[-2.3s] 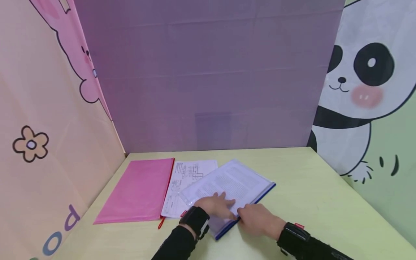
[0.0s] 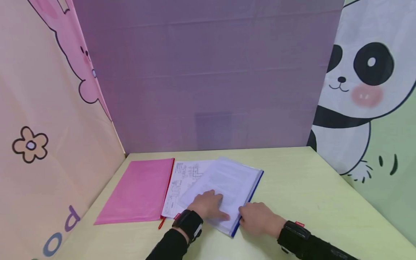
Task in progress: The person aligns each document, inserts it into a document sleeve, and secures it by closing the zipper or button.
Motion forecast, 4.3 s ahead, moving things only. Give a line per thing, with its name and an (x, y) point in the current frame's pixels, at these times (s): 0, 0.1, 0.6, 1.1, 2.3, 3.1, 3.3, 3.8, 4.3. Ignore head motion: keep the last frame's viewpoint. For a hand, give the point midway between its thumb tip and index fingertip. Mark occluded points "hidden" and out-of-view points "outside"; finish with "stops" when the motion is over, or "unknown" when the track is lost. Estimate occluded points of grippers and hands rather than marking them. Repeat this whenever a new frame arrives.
clear document sleeve with blue zipper: (222, 192) (222, 191) (217, 189) stops
right hand: (244, 220) (246, 217) (252, 204) (253, 202) (256, 213) (256, 214) (256, 215) (258, 219) (259, 220)

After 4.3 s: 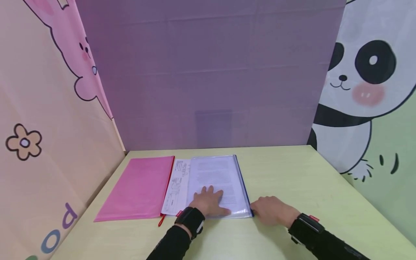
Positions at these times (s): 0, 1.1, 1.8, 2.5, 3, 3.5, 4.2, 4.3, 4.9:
clear document sleeve with blue zipper: (216, 185) (217, 185) (216, 185) (217, 184) (217, 185) (242, 183) (276, 179) (280, 179) (292, 178)
left hand: (227, 202) (227, 202) (227, 202) (210, 194) (191, 190) stops
right hand: (257, 214) (260, 217) (235, 189) (226, 198) (221, 200) (247, 196) (286, 193) (290, 193) (301, 193)

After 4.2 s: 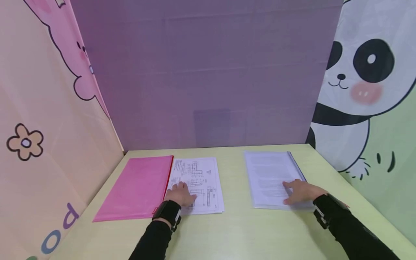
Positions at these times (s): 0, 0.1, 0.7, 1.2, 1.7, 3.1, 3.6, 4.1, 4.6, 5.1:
clear document sleeve with blue zipper: (275, 178) (279, 178) (290, 177) stops
pink document sleeve with red zipper: (139, 186) (139, 186) (139, 186) (139, 186) (139, 186) (138, 178) (152, 150) (181, 143) (204, 148) (215, 168)
left hand: (191, 190) (191, 190) (192, 191) (180, 178) (134, 187) (114, 168) (135, 137) (158, 136) (180, 148) (193, 167)
right hand: (285, 193) (289, 193) (300, 192) (300, 192) (300, 192) (300, 192) (272, 185) (226, 175) (224, 169) (236, 183)

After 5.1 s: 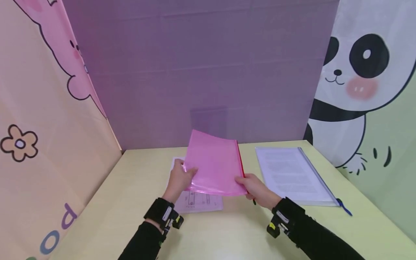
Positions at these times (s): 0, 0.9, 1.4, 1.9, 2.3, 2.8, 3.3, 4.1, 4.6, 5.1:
pink document sleeve with red zipper: (214, 165) (218, 183) (218, 185) (213, 187) (210, 186) stops
left hand: (192, 166) (199, 198) (200, 205) (200, 209) (228, 204) (230, 209) stops
right hand: (234, 180) (245, 204) (253, 218) (254, 221) (244, 223) (240, 226) (239, 226) (240, 214) (240, 211) (241, 204)

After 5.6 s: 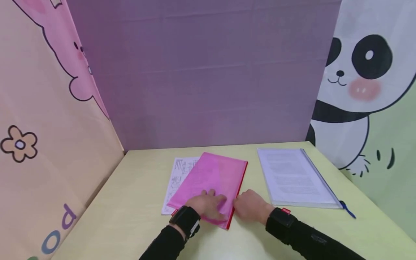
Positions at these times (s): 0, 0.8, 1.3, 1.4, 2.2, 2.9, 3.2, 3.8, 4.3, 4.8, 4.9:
pink document sleeve with red zipper: (212, 186) (212, 190) (213, 190) (213, 190) (214, 192) (212, 192) (212, 192) (212, 196) stops
right hand: (239, 208) (234, 217) (241, 206) (241, 205) (242, 207) (246, 199) (245, 200) (246, 201) (251, 195) (252, 192) (254, 191)

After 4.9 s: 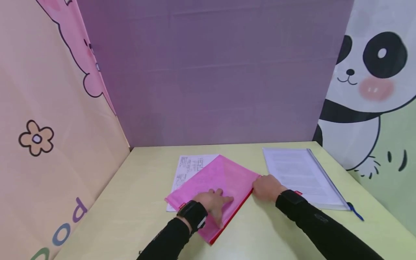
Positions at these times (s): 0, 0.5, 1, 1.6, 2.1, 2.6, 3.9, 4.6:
pink document sleeve with red zipper: (216, 194) (216, 194) (216, 195) (217, 195) (215, 195) (220, 195) (231, 196) (229, 195)
left hand: (230, 213) (229, 213) (230, 213) (231, 214) (227, 211) (224, 207) (180, 188) (174, 177)
right hand: (258, 190) (263, 185) (266, 181) (260, 179) (236, 194) (232, 200) (244, 194) (244, 192)

